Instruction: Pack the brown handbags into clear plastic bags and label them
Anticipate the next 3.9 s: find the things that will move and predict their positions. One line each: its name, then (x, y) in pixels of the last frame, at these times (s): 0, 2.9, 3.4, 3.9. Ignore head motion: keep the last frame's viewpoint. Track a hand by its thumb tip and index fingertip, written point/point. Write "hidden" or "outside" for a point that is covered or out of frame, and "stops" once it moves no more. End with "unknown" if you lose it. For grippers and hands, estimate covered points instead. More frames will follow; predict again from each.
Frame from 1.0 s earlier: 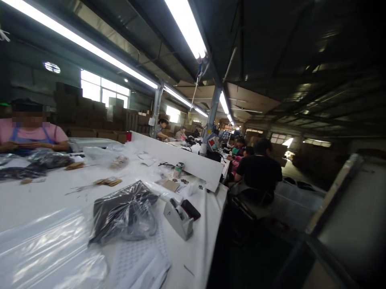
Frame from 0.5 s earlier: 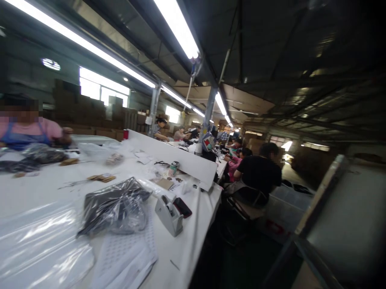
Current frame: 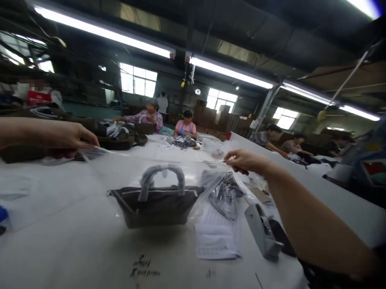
brown handbag: (158, 206) (173, 216) (178, 209) (178, 209)
clear plastic bag: (160, 183) (168, 228) (175, 224) (175, 224)
folded label sheet: (217, 241) (214, 242) (216, 244) (219, 250)
left hand: (93, 139)/(95, 142) (197, 208)/(199, 211) (211, 240)/(209, 223) (219, 238)/(215, 232)
right hand: (224, 164)/(223, 162) (233, 238)/(231, 232) (232, 247)/(229, 242) (226, 250)/(225, 247)

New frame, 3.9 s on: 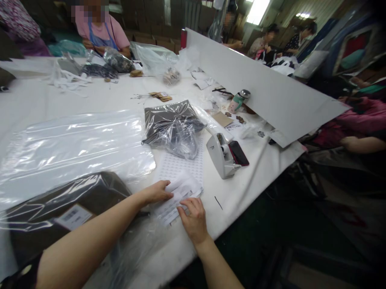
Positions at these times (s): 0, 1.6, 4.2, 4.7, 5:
brown handbag: (66, 215) (2, 277) (54, 234) outside outside
clear plastic bag: (78, 233) (33, 270) (58, 211) outside outside
folded label sheet: (178, 199) (163, 210) stops
left hand: (173, 195)/(171, 185) (35, 283)/(53, 250) unknown
right hand: (181, 205)/(179, 204) (85, 226)/(109, 225) (90, 175)/(109, 175) (103, 155)/(124, 148) (30, 137)/(79, 129)

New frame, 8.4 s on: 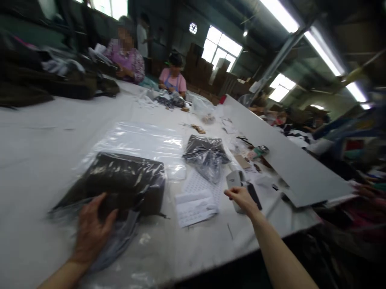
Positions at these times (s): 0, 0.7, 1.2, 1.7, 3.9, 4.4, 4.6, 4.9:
brown handbag: hidden (109, 192) (123, 188) (111, 215) hidden (124, 207) (112, 213) (113, 218)
clear plastic bag: hidden (109, 211) (118, 221) (103, 233) hidden (121, 218) (108, 225) (109, 228)
piece of clear tape: (226, 193) (144, 161) hidden hidden hidden hidden hidden hidden
piece of clear tape: hidden hidden hidden hidden (252, 206) (193, 196) (84, 231) (107, 207)
right hand: (222, 195)/(226, 201) (146, 177)/(141, 167) (151, 254)/(142, 248) (128, 248)/(128, 268) (255, 202)/(253, 208) (191, 196)/(194, 201) (88, 232)/(102, 225) (106, 209)/(107, 192)

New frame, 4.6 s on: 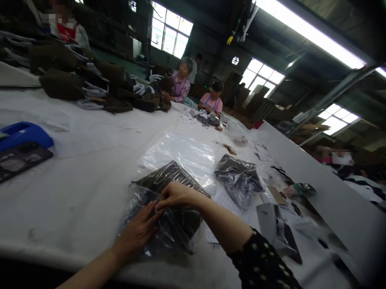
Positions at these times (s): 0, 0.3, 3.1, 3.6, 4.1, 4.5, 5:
brown handbag: hidden hidden (126, 130) (129, 127) (139, 156) (145, 164) (157, 184)
piece of clear tape: (157, 206) (163, 194) hidden hidden hidden hidden hidden
left hand: (156, 228)/(163, 211) (157, 232)/(163, 212) (101, 131)/(109, 138) (114, 125)/(113, 123) (105, 144)/(112, 140) (111, 149)/(116, 143) unknown
right hand: (159, 207)/(166, 206) (162, 196)/(165, 184) unknown

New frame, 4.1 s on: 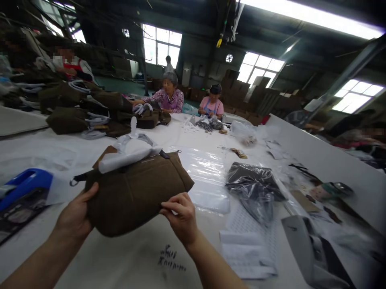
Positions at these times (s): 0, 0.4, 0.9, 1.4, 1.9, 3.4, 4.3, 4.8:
brown handbag: (138, 193) (142, 198) (157, 217) (178, 243) (177, 265) (175, 252) (178, 242) (178, 242)
clear plastic bag: (204, 178) (204, 178) (204, 178) (204, 178) (204, 178) (204, 178) (193, 171) (192, 169)
left hand: (101, 186)/(108, 181) (103, 197)/(109, 189) unknown
right hand: (162, 207)/(162, 205) (176, 238)/(171, 243) (209, 225)/(188, 213) (150, 216)/(161, 229) outside (186, 234)/(189, 213) (202, 197)/(202, 193) (208, 186)/(207, 189)

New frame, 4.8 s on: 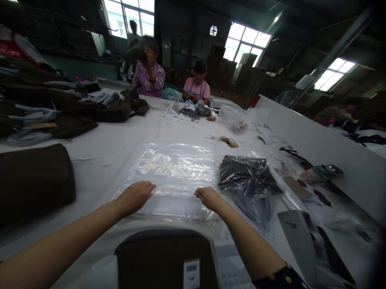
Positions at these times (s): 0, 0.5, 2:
clear plastic bag: (172, 178) (176, 175) outside
left hand: (149, 196)/(154, 191) (151, 191)/(147, 195) (92, 276)/(87, 251)
right hand: (196, 194)/(196, 197) (196, 205)/(198, 195) (217, 276)/(219, 252)

